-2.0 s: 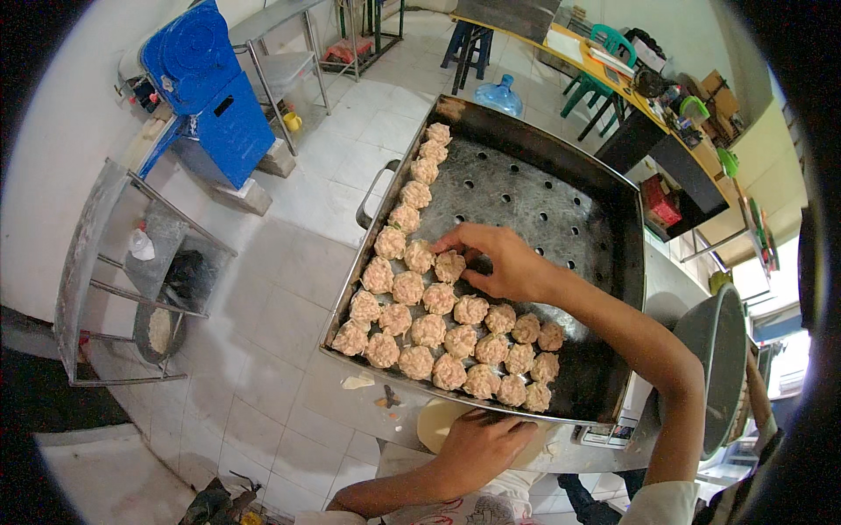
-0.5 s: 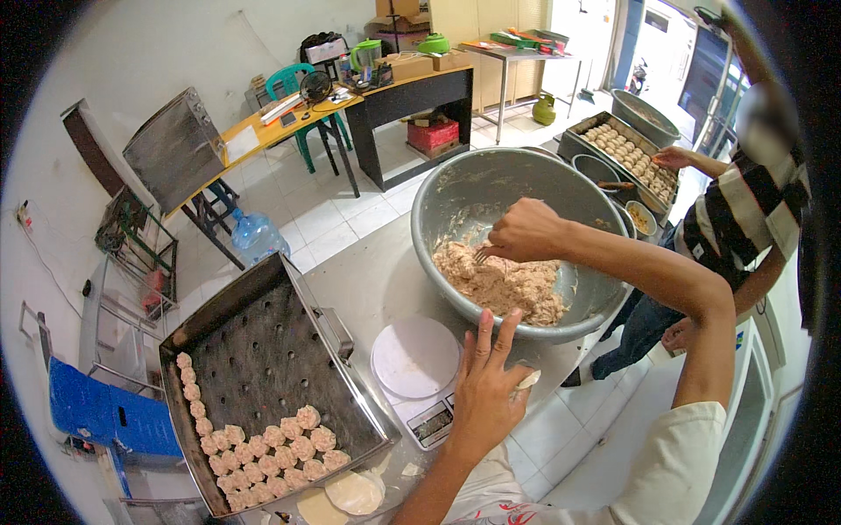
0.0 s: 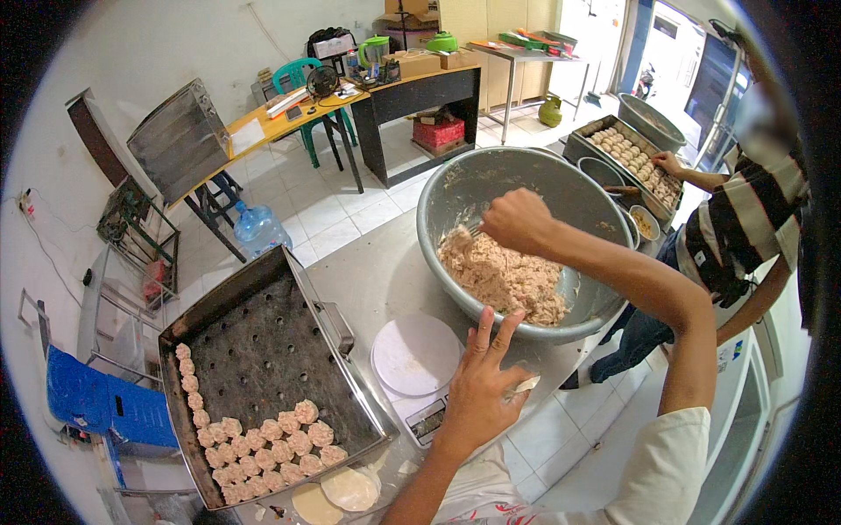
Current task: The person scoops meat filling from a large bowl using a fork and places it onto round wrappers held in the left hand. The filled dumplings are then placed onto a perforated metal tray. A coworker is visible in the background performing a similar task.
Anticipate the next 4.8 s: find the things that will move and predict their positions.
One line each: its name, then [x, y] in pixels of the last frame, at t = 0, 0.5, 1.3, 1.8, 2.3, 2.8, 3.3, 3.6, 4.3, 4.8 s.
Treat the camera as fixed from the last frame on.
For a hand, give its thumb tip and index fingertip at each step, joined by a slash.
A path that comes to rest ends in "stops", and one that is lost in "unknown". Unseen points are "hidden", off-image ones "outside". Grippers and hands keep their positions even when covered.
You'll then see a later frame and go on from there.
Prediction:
metal fork: [478, 231] [547, 219] [529, 372] [530, 268] [491, 371] [481, 377] [480, 373] [462, 389] [455, 449] [445, 446]
dumpling wrapper / meat dumpling: [526, 385] [487, 391] [474, 404] [427, 408] [437, 390] [423, 396] [415, 397] [411, 403] [416, 455] [405, 467]
left hand: [522, 393]/[526, 383] [494, 388]/[492, 374] [428, 409]/[457, 385] [387, 424]/[418, 381] [390, 412]/[432, 364] [377, 418]/[415, 373] [375, 417]/[407, 375] [372, 423]/[406, 377] [467, 476]/[437, 448] [452, 484]/[434, 454]
right hand: [489, 237]/[501, 233] [544, 224]/[578, 232] [541, 355]/[574, 346] [532, 267]/[553, 266] [508, 379]/[509, 374] [497, 388]/[490, 371] [494, 385]/[483, 364] [480, 397]/[469, 380] [478, 447]/[479, 427] [473, 448]/[470, 434]

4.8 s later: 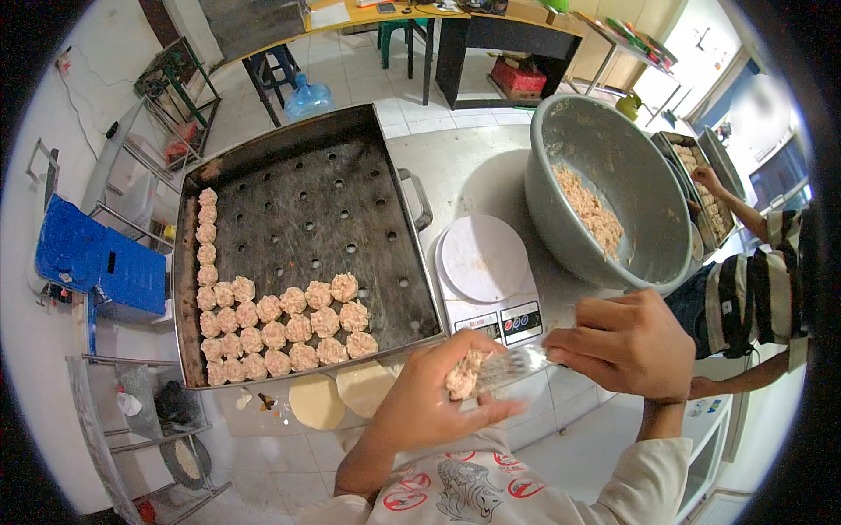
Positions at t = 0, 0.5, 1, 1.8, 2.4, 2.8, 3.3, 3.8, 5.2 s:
metal fork: [528, 357] [559, 315] [510, 368] [511, 326] [481, 353] [505, 360] [474, 312] [481, 345] [481, 348]
dumpling wrapper / meat dumpling: [465, 374] [425, 315] [450, 335] [460, 348] [393, 342] [387, 336] [389, 327] [375, 336] [436, 352]
left hand: [514, 406]/[503, 367] [420, 318]/[442, 294] [463, 394]/[465, 304] [505, 358]/[490, 345] [403, 361]/[412, 345] [407, 343]/[407, 330] [345, 303]/[374, 312] [357, 328]/[375, 321] [474, 350]/[448, 348]
right hand: [558, 366]/[561, 349] [576, 325]/[581, 329] [521, 376]/[527, 372] [548, 351]/[580, 332] [500, 365]/[509, 357] [517, 366]/[521, 364] [477, 323]/[475, 323] [498, 352]/[497, 360] [527, 369]/[529, 350]

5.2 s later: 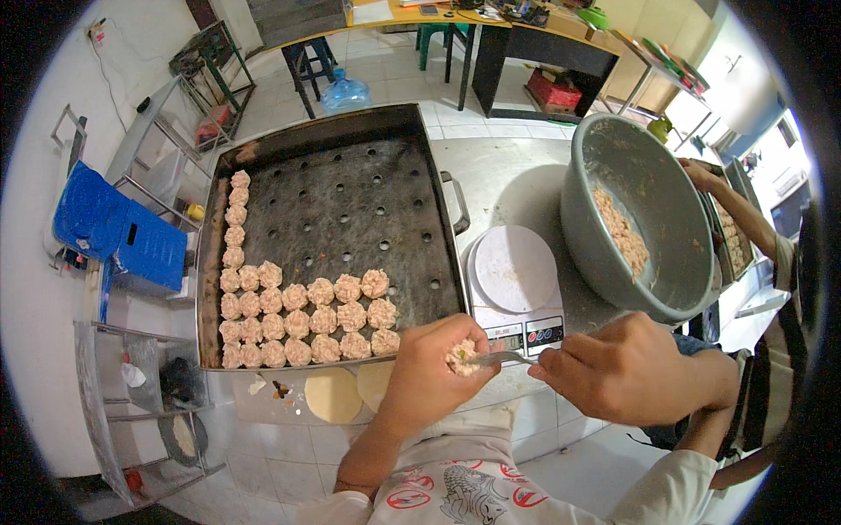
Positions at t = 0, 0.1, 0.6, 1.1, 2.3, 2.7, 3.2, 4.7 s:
metal fork: [510, 357] [518, 362] [650, 252] [569, 347] [654, 240] stops
dumpling wrapper / meat dumpling: [463, 357] [470, 365] [490, 366] [508, 359] [483, 321] [512, 274] [474, 237] [293, 270]
left hand: [500, 358]/[476, 354] [505, 364]/[479, 359] [530, 379]/[506, 355] [548, 367]/[519, 354] [473, 317]/[481, 279] [420, 443]/[419, 392] [422, 409]/[413, 399] [398, 410]/[396, 387]
right hand: [551, 382]/[555, 363] [553, 379]/[566, 372] [660, 245]/[678, 250] [589, 368]/[622, 362] [506, 355]/[513, 308] [517, 296]/[501, 256] [489, 264]/[469, 230] [328, 272]/[303, 256]

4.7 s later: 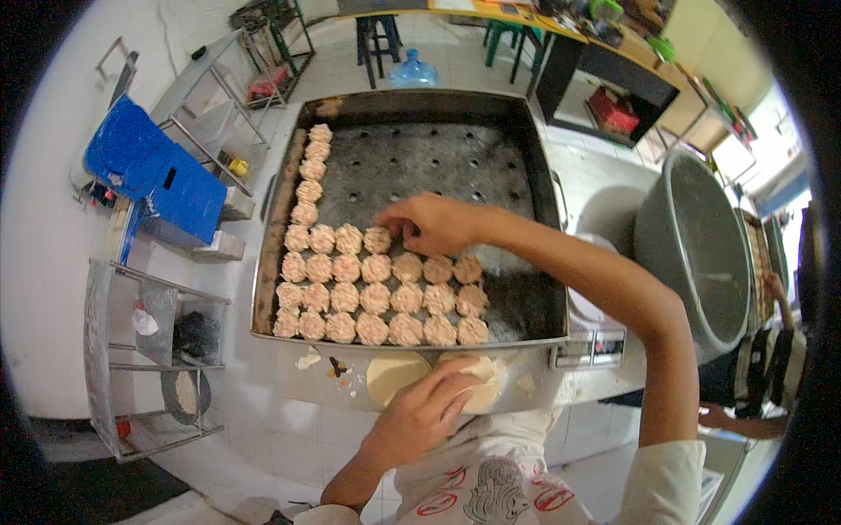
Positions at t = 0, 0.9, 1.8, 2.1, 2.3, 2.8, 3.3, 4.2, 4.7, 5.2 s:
metal fork: [712, 276] [712, 276] [712, 276] [712, 276] [712, 276] [712, 276] [682, 291] [680, 293] [709, 274] [664, 335]
dumpling wrapper / meat dumpling: [476, 381] [505, 393] [528, 404] [548, 380] [529, 375] [358, 374] [629, 404] [669, 390] [667, 387] [616, 334]
round dumpling wrapper: [476, 385] [502, 397] [526, 410] [547, 384] [534, 378] [476, 376] [487, 380] stops
left hand: [471, 404]/[475, 379] [475, 385]/[474, 378] [511, 408]/[504, 385] [523, 393]/[504, 369] [523, 412]/[515, 382] [339, 395]/[350, 355] [622, 411]/[647, 391] [665, 391]/[671, 380] [669, 390]/[679, 374] [611, 312]/[629, 309]
right hand: [412, 248]/[383, 226] [554, 408]/[546, 387] [554, 389]/[543, 361] [546, 399]/[554, 389] [534, 399]/[551, 393] [502, 432]/[521, 406] [699, 291]/[702, 296] [693, 292]/[704, 293] [718, 281]/[725, 294] [677, 345]/[692, 358]

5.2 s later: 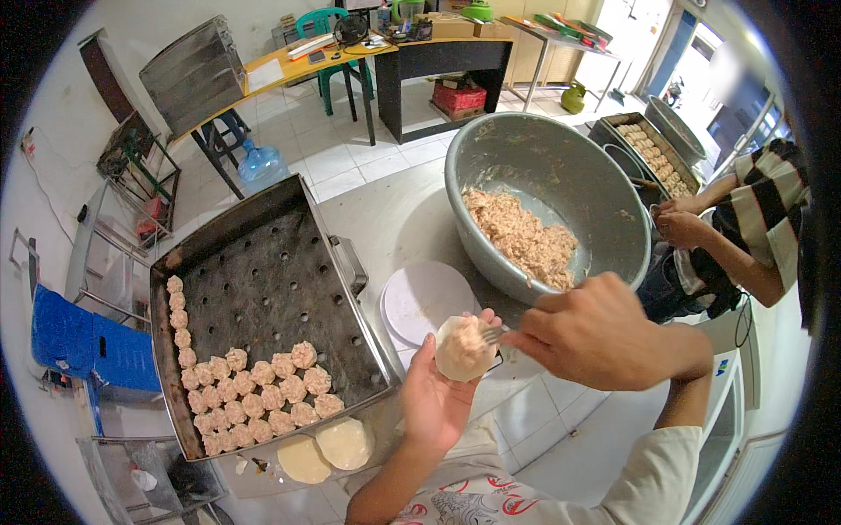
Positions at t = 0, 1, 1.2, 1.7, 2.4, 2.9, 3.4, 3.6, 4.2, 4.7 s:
metal fork: [502, 335] [485, 409] [472, 396] [472, 406] [445, 407] [444, 406] [449, 401] [446, 399] [457, 362] [448, 388]
dumpling wrapper / meat dumpling: [464, 348] [440, 418] [433, 408] [422, 415] [403, 418] [401, 419] [392, 419] [386, 406] [412, 393] [410, 392]
left hand: [430, 340]/[463, 321] [487, 424]/[465, 400] [485, 409]/[456, 401] [478, 426]/[444, 410] [453, 431]/[420, 399] [452, 427]/[423, 408] [445, 422]/[417, 410] [450, 400]/[416, 398] [459, 389]/[432, 378] [450, 385]/[423, 380]
right hand: [517, 342]/[556, 338] [525, 404]/[527, 385] [515, 400]/[520, 378] [505, 407]/[500, 384] [486, 405]/[477, 386] [478, 405]/[470, 387] [483, 401]/[479, 377] [483, 406]/[499, 380] [505, 372]/[526, 369] [496, 404]/[518, 395]

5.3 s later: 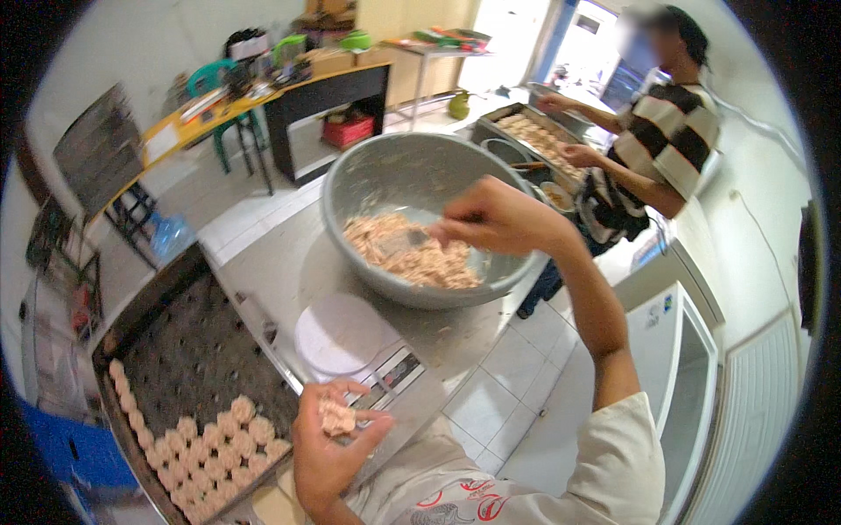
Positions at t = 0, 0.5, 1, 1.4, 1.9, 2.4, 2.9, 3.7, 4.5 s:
metal fork: [413, 238] [458, 235] [458, 235] [458, 235] [458, 235] hidden hidden hidden hidden
dumpling wrapper / meat dumpling: [336, 417] [295, 420] [295, 397] [337, 342] [202, 379] [203, 413] stops
left hand: [394, 418]/[351, 400] [326, 414]/[316, 403] [247, 437]/[249, 361] outside [338, 490]/[322, 476] [342, 493]/[335, 481] [339, 499]/[332, 488] [346, 516]/[345, 504] [339, 505]/[335, 483]
right hand: [440, 243]/[456, 245] [376, 399]/[368, 379] [329, 427]/[294, 396] [366, 358]/[324, 323] [223, 390]/[198, 374] [217, 403]/[196, 405] [214, 387]/[199, 384] [256, 392]/[241, 397] [242, 408]/[229, 407]

